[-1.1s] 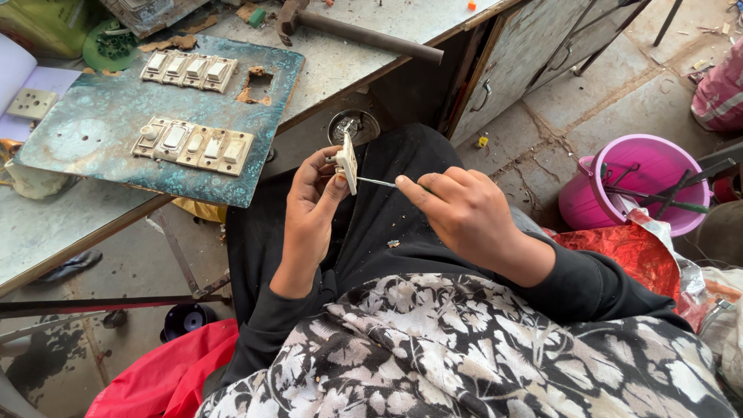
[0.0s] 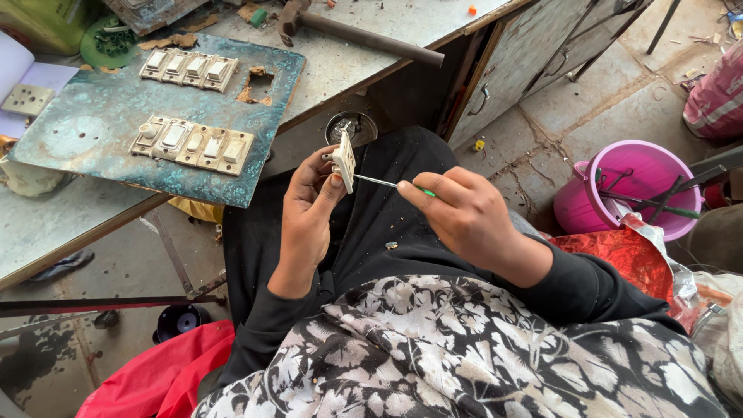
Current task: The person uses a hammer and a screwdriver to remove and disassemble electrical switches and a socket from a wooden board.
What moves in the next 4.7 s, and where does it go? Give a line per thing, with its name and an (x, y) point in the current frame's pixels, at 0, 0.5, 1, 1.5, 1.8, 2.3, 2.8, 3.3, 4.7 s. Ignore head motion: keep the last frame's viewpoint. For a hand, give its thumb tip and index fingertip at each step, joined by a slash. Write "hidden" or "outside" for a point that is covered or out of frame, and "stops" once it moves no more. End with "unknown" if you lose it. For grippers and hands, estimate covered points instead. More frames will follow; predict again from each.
right hand: (427, 211)/(402, 187) (419, 201)/(423, 177) (417, 202)/(418, 181) (414, 200)/(423, 178) (418, 197)/(424, 178) (422, 201)/(423, 180) (416, 202)/(417, 184) (415, 205)/(412, 184) (432, 206)/(419, 182)

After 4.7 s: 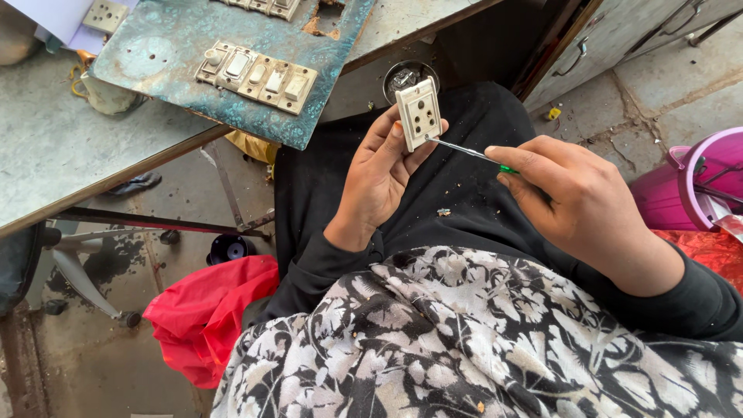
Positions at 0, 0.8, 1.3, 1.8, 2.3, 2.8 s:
cream electrical socket: (419, 114) (415, 119) (412, 118) (407, 115) (381, 119) (345, 132)
green-handled screwdriver: (497, 161) (478, 161) (482, 161) (466, 153) (453, 163) (401, 166)
left hand: (392, 124)/(416, 100) (396, 132)/(409, 104) (396, 128)/(406, 104) (388, 129)/(395, 100) (365, 135)/(372, 104) (326, 146)/(342, 120)
right hand: (503, 180)/(494, 151) (488, 179)/(480, 158) (481, 175)/(478, 150) (480, 179)/(460, 150) (462, 175)/(445, 146) (433, 186)/(393, 162)

